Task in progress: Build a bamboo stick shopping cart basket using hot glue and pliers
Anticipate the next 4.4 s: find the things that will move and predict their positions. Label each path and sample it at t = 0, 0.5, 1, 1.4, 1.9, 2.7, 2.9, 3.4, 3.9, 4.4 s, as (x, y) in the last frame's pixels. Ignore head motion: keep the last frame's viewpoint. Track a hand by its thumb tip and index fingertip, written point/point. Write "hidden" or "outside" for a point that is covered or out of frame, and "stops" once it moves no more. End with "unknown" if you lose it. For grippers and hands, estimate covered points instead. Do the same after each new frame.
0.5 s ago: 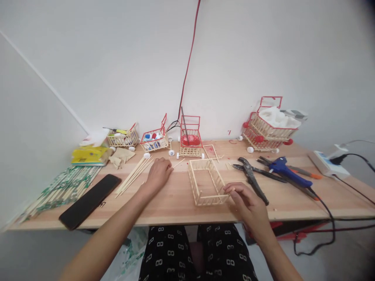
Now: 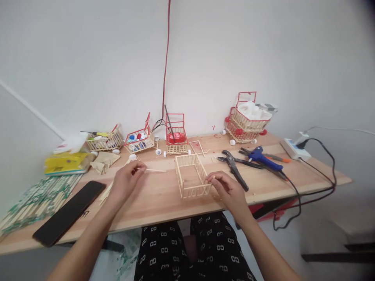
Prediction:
short bamboo stick: (154, 170) (206, 207) (213, 216) (252, 201) (229, 194) (207, 194) (205, 194) (202, 191) (203, 191) (214, 193)
left hand: (145, 169)/(145, 171) (183, 196)/(184, 202) (184, 209)/(188, 213) (221, 192)/(223, 198) (220, 181)/(227, 178) (173, 199)/(176, 197) (173, 200)/(176, 199) (173, 201)/(176, 200) (172, 202)/(177, 202) (177, 204)/(180, 203)
right hand: (213, 179)/(210, 183) (213, 181)/(209, 183) (226, 182)/(220, 176) (238, 189)/(228, 183) (223, 185)/(226, 191) (214, 191)/(213, 191) (211, 191)/(210, 192) (207, 192)/(208, 195) (207, 191)/(207, 194) (213, 192)/(214, 192)

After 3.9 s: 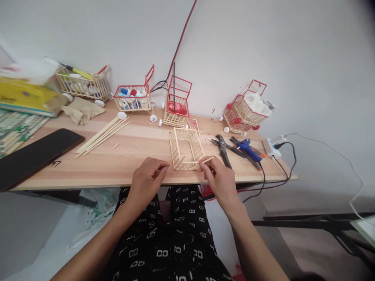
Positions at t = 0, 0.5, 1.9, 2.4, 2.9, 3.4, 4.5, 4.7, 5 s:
short bamboo stick: (199, 162) (211, 166) (212, 177) (210, 181) (205, 182) (178, 174) (155, 167) (153, 167) (197, 197)
black cutting pliers: (223, 146) (223, 146) (223, 146) (223, 146) (223, 146) (223, 146) (224, 145) (236, 135) (285, 143)
left hand: (165, 168)/(170, 168) (171, 170)/(175, 170) (202, 181)/(208, 180) (199, 182)/(204, 187) (197, 184)/(200, 188) (173, 177)/(173, 178) (150, 171)/(147, 171) (149, 171)/(145, 170) (184, 193)/(187, 197)
right hand: (201, 164)/(200, 167) (210, 165)/(209, 166) (207, 177)/(205, 179) (205, 179)/(203, 180) (203, 180)/(201, 182) (261, 152)/(257, 149) (232, 152)/(229, 152) (246, 146)/(243, 148) (288, 172)/(289, 184)

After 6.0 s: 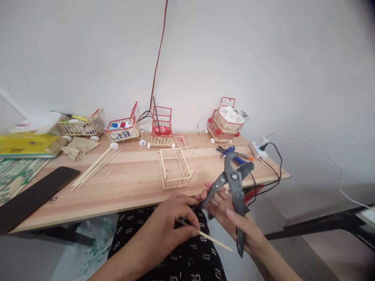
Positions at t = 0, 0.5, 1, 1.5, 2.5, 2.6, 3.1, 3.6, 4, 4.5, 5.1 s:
short bamboo stick: (207, 237) (162, 183) (157, 187) (159, 188) (136, 188) (133, 187) (118, 184) (105, 174) (99, 172) stops
black cutting pliers: (234, 180) (178, 211) (162, 205) (160, 205) (141, 202) (139, 201) (126, 195) (110, 184) (106, 181) stops
left hand: (196, 229)/(201, 233) (159, 184)/(160, 187) (154, 190)/(157, 192) (150, 191)/(153, 192) (132, 191)/(136, 189) (129, 190)/(132, 188) (116, 187)/(116, 186) (103, 175)/(104, 175) (97, 174)/(98, 173) stops
right hand: (226, 209)/(208, 186) (183, 234)/(174, 221) (168, 228)/(161, 217) (164, 225)/(159, 220) (142, 218)/(145, 223) (139, 216)/(143, 220) (125, 211)/(132, 217) (111, 194)/(120, 206) (106, 188)/(118, 203) stops

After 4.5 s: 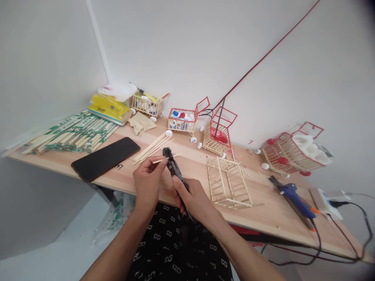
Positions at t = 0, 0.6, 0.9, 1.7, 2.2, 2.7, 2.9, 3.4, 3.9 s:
short bamboo stick: (167, 158) (167, 158) (157, 159) (191, 175) (261, 226) (270, 231) (265, 225) (255, 213) (240, 205)
black cutting pliers: (175, 170) (175, 170) (181, 169) (278, 186) (262, 188) stops
left hand: (167, 159)/(165, 158) (167, 159)/(166, 158) (165, 158)/(163, 158) (187, 180)/(184, 175) (253, 225)/(259, 226) (269, 235)/(283, 240) (269, 238)/(282, 246) (228, 200)/(238, 189) (230, 199)/(235, 199)
right hand: (173, 177)/(176, 199) (173, 176)/(176, 199) (181, 172)/(178, 195) (273, 191)/(274, 196) (258, 193)/(271, 187) (269, 232)/(261, 229) (260, 233)/(251, 228) (257, 215)/(252, 216) (242, 213)/(237, 209)

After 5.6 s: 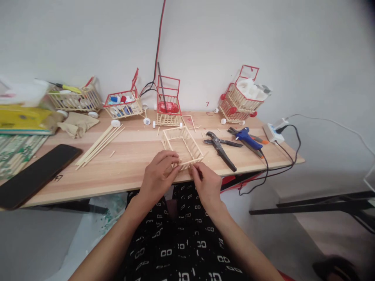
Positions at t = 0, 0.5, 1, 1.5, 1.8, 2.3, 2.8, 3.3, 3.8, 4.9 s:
short bamboo stick: (189, 162) (189, 163) (189, 162) (190, 161) (190, 162) (189, 161) (195, 172) (190, 172) (166, 166) (175, 168)
black cutting pliers: (218, 144) (218, 144) (218, 144) (218, 144) (218, 144) (218, 144) (218, 144) (218, 144) (218, 144) (226, 149)
left hand: (179, 165)/(180, 165) (178, 165)/(180, 166) (177, 165)/(179, 166) (179, 166)/(181, 166) (179, 165)/(181, 165) (178, 164)/(179, 165) (176, 164)/(181, 157) (189, 174)/(191, 174) (165, 159)/(163, 159) (177, 173)/(172, 174)
right hand: (192, 167)/(190, 169) (193, 168)/(190, 168) (195, 167)/(192, 167) (193, 166)/(191, 166) (193, 167)/(190, 169) (196, 167)/(193, 171) (199, 170)/(197, 178) (210, 166)/(204, 158) (220, 156)/(223, 145) (229, 163)/(225, 162)

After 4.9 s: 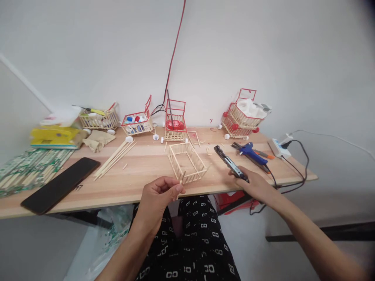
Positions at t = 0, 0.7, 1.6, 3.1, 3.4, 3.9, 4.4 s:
short bamboo stick: (182, 180) (195, 188) (190, 193) (229, 162) hidden hidden hidden
black cutting pliers: (230, 164) (211, 196) (208, 197) (240, 173) (228, 156) (223, 153) (221, 153)
left hand: (184, 184)/(179, 186) (200, 191)/(194, 191) (196, 193)/(189, 194) (230, 165)/(231, 171) (219, 144)/(218, 150) (212, 146)/(213, 153) (212, 145)/(210, 153)
right hand: (233, 178)/(230, 176) (217, 216)/(218, 201) (212, 214)/(218, 202) (238, 186)/(247, 198) (229, 161)/(235, 179) (224, 159)/(229, 177) (220, 160)/(229, 175)

